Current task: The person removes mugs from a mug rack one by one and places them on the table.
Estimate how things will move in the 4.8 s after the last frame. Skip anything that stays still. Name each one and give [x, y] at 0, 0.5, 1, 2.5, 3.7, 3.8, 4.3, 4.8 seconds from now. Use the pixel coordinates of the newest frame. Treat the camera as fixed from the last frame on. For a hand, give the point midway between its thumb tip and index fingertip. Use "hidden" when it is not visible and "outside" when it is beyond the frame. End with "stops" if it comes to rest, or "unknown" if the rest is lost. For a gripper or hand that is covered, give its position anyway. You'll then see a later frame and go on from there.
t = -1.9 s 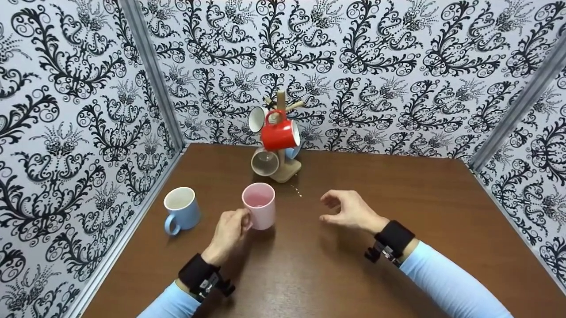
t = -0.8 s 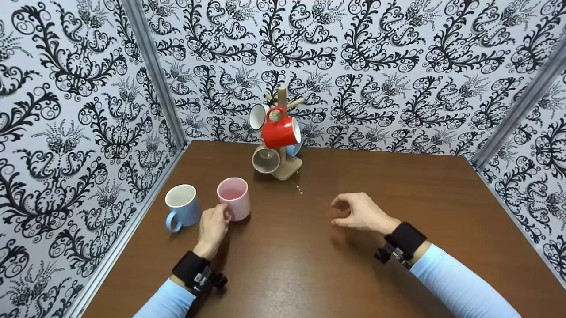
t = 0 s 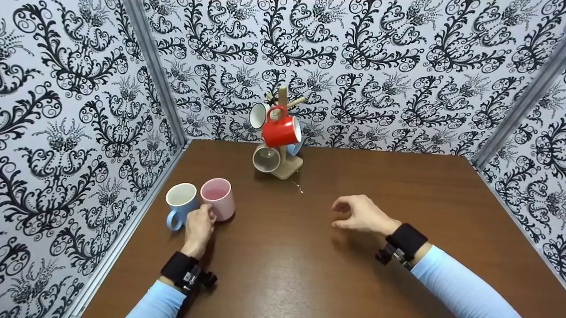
left hand: [214, 214] [210, 217] [210, 217] [205, 215] [245, 232] [246, 233] [253, 241] [255, 247]
right hand: [334, 220] [333, 220] [331, 220] [331, 222] [329, 218] [328, 217] [324, 196] [323, 175]

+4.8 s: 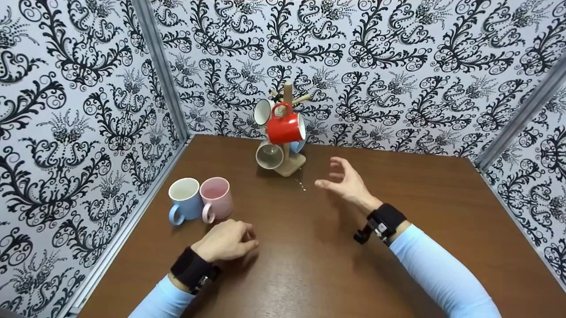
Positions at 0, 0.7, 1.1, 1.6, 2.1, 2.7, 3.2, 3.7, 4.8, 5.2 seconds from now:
red mug: [286, 128] [286, 128] [286, 128] [285, 128] [285, 127] [285, 127] [289, 126] [295, 124] [297, 120] [297, 119]
left hand: [257, 244] [259, 247] [259, 250] [262, 251] [263, 253] [262, 252] [261, 250] [261, 251] [264, 254] [266, 256]
right hand: [327, 173] [312, 145] [309, 136] [303, 127] [301, 127] [292, 131] [295, 125] [300, 115] [297, 105] [297, 103]

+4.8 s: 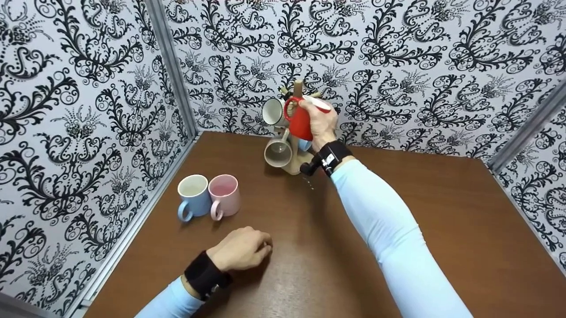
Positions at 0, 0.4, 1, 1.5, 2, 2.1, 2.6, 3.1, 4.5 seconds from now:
red mug: [307, 118] [307, 117] [309, 123] [309, 135] [309, 152] [308, 155] [306, 171] [309, 188] [298, 218]
left hand: [271, 253] [274, 254] [274, 254] [277, 247] [280, 241] [280, 239] [279, 234] [279, 216] [279, 221]
right hand: [307, 103] [307, 101] [310, 108] [308, 121] [305, 139] [305, 142] [301, 160] [302, 178] [288, 213]

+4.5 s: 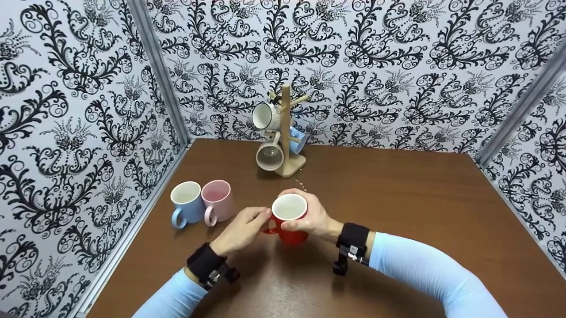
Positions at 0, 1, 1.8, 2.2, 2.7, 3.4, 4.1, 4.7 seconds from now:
red mug: [290, 219] [291, 227] [293, 227] [291, 225] [285, 217] [267, 200] [253, 198] [251, 199]
left hand: [272, 223] [269, 235] [270, 236] [268, 234] [264, 229] [254, 217] [245, 214] [243, 214]
right hand: [281, 214] [283, 222] [288, 223] [291, 222] [300, 224] [313, 228] [319, 229] [319, 230]

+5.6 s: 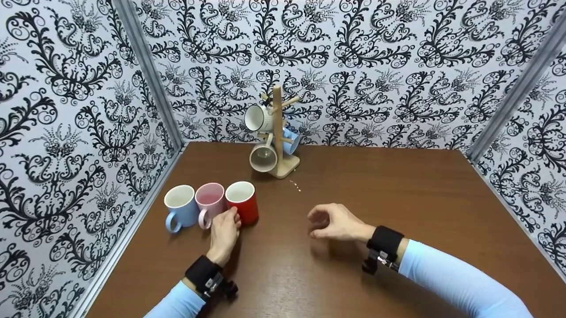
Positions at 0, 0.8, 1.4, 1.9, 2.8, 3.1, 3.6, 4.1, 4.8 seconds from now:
left hand: [238, 217] [236, 218] [238, 219] [240, 220] [236, 207] [254, 182] [297, 199] [313, 237] [307, 264]
right hand: [312, 230] [313, 232] [313, 233] [313, 233] [319, 219] [318, 191] [300, 130] [288, 103] [275, 106]

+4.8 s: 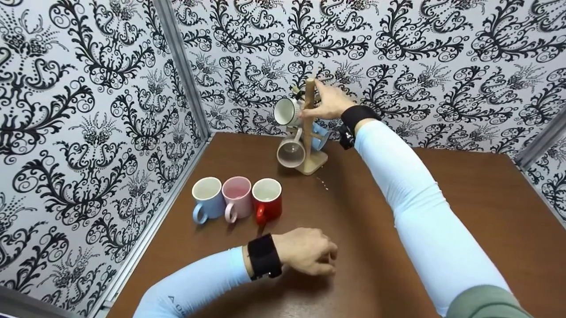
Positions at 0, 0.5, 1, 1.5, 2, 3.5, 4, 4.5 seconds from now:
wooden mug rack with hanging mugs: [308, 130] [308, 130] [312, 131] [313, 131] [313, 132] [320, 140] [322, 140] [321, 145]
left hand: [334, 269] [330, 270] [329, 268] [315, 167] [292, 115] [304, 109] [308, 111] [334, 118]
right hand: [307, 100] [305, 109] [307, 114] [314, 117] [328, 109] [326, 123] [338, 109] [348, 109]

